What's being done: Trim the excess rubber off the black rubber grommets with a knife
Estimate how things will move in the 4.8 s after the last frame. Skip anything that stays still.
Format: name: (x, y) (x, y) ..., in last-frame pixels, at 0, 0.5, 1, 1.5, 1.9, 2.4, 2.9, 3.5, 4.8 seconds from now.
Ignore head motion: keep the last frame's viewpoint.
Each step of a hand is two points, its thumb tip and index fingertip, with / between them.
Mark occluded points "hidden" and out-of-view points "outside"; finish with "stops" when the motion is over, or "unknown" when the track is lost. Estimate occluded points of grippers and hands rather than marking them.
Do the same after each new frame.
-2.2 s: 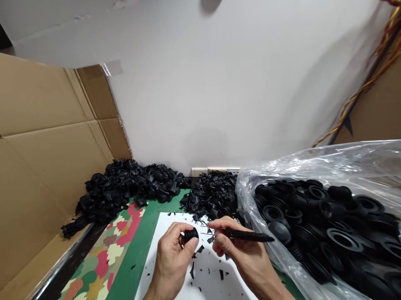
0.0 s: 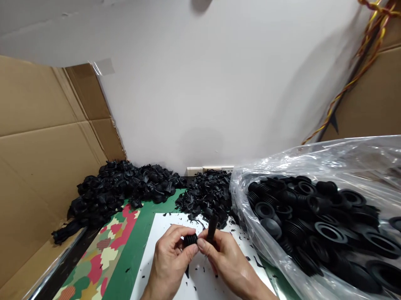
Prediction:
black-handled trimming knife: (212, 229) (217, 229) (232, 229) (231, 239) (229, 238) (232, 222) (211, 232) stops
left hand: (196, 244)/(197, 234) (196, 244)/(194, 235) (193, 241)/(194, 240) (192, 243)/(194, 243) (191, 245)/(196, 243) (195, 245)/(196, 242) (197, 245)/(196, 238) (196, 244)/(194, 236) (194, 245)/(192, 231)
right hand: (196, 234)/(199, 244) (198, 237)/(202, 247) (208, 230)/(203, 228) (205, 241)/(203, 240) (204, 241)/(202, 242) (212, 223)/(213, 229) (195, 237)/(201, 250) (196, 234)/(201, 247) (198, 231)/(203, 245)

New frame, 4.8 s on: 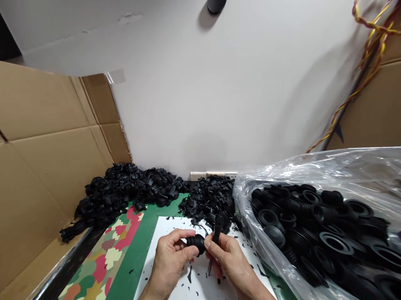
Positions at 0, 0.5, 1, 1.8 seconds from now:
black-handled trimming knife: (216, 234) (213, 231) (215, 236) (228, 226)
left hand: (197, 248)/(195, 235) (197, 243)/(196, 231) (199, 245)/(201, 238) (193, 241)/(199, 236)
right hand: (202, 235)/(206, 249) (199, 231)/(204, 241) (201, 237)/(206, 247) (209, 230)/(209, 235)

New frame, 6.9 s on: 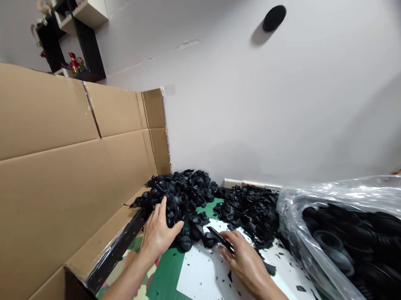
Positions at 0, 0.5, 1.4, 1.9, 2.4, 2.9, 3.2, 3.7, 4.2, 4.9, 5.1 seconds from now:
black-handled trimming knife: (222, 240) (245, 240) (302, 247) (290, 265) (284, 232) (262, 246) (257, 250) (277, 238) (252, 254) (268, 254) (255, 251)
ribbed black rubber grommet with ragged edge: hidden hidden (242, 256) (242, 257) (241, 256) (238, 246) (238, 253) (233, 254) (235, 257) (233, 241) (237, 241)
left hand: (175, 219)/(164, 196) (179, 215)/(176, 202) (248, 255)/(240, 244) (249, 257)/(241, 246) (251, 254)/(238, 245) (243, 245)/(239, 241) (249, 265)/(254, 256) (241, 267)/(232, 246) (247, 272)/(246, 257) (234, 240)/(230, 236) (242, 243)/(234, 233)
right hand: (222, 244)/(218, 241) (243, 243)/(249, 253) (276, 242)/(265, 240) (257, 257)/(256, 260) (265, 229)/(266, 238) (248, 243)/(244, 246) (249, 245)/(255, 264) (263, 237)/(257, 234) (251, 252)/(254, 264) (253, 247)/(246, 247) (246, 247)/(247, 259)

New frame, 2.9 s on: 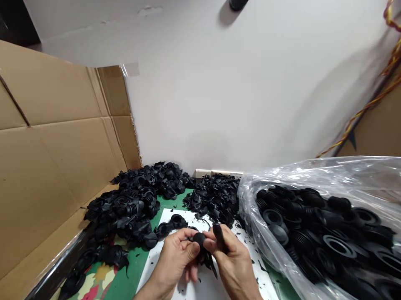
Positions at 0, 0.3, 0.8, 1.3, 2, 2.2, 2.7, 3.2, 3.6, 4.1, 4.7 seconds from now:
black-handled trimming knife: (219, 239) (215, 244) (233, 228) (210, 249) (223, 247) (213, 246) (223, 237) (206, 257) (223, 240) (217, 243) (227, 225)
ribbed black rubber grommet with ragged edge: (199, 242) (198, 250) (195, 251) (195, 255) (193, 240) (197, 239) (198, 240) (195, 240) (201, 252) (202, 257) (191, 245)
black rubber grommet with wide excess flaps: hidden hidden (207, 254) (207, 254) (206, 252) (206, 261) (209, 259) (206, 270) (217, 277) (216, 278) (211, 253)
left hand: (202, 243)/(201, 236) (207, 260)/(212, 250) (201, 263)/(195, 242) (206, 268)/(204, 254) (193, 239)/(192, 233) (200, 241)/(196, 229) (198, 232)/(198, 233) (195, 225)/(192, 241) (203, 262)/(199, 232) (207, 259)/(216, 256) (199, 253)/(193, 234)
right hand: (208, 238)/(204, 242) (209, 239)/(213, 258) (221, 229)/(217, 226) (210, 246)/(212, 259) (210, 243)/(204, 244) (204, 244)/(204, 257) (208, 237)/(212, 251) (209, 251)/(198, 241) (209, 246)/(207, 247) (211, 241)/(216, 259) (220, 225)/(218, 230)

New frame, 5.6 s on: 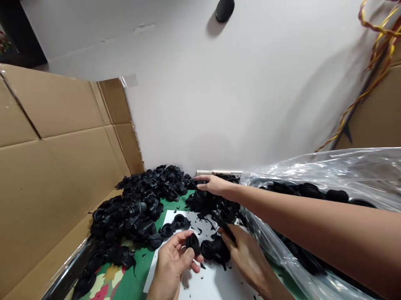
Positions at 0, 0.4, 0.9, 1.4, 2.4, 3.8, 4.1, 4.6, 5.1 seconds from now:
black-handled trimming knife: (226, 230) (217, 243) (203, 289) (216, 240) (203, 253) (211, 242) (211, 240) (219, 232) (229, 241)
ribbed black rubber grommet with ragged edge: (192, 244) (184, 246) (163, 241) (163, 240) (175, 254) (192, 258) (193, 257) (192, 259) (192, 262)
black rubber grommet with wide excess flaps: (213, 250) (208, 258) (205, 251) (212, 255) stops
left hand: (196, 245)/(193, 232) (183, 245)/(184, 236) (163, 231)/(163, 227) (159, 237)/(165, 228) (172, 250)/(176, 242) (198, 268)/(198, 247) (196, 261)/(193, 250) (197, 261)/(195, 258) (195, 265)/(198, 264)
right hand: (223, 226)/(221, 232) (212, 226)/(210, 229) (214, 189)/(210, 180) (216, 210)/(210, 207) (191, 263)/(191, 262) (196, 245)/(204, 262) (198, 242)/(210, 260) (204, 238)/(206, 245) (209, 244)/(206, 242)

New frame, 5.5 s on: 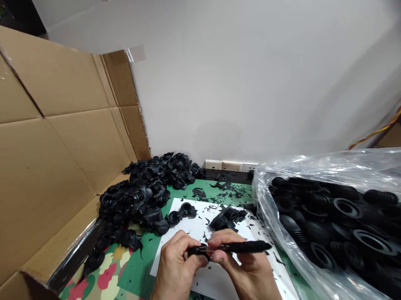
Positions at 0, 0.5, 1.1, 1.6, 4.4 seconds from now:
black-handled trimming knife: (241, 247) (256, 230) (216, 245) (223, 238) outside
ribbed black rubber grommet with ragged edge: (198, 252) (200, 261) (195, 243) (200, 249) hidden
left hand: (202, 256)/(206, 256) (203, 264)/(204, 264) (194, 232)/(194, 236) (207, 259)/(205, 238) (219, 254)/(216, 240)
right hand: (214, 249)/(212, 248) (232, 227)/(230, 232) (204, 249)/(203, 246) (207, 244)/(215, 260) (357, 205)/(349, 203)

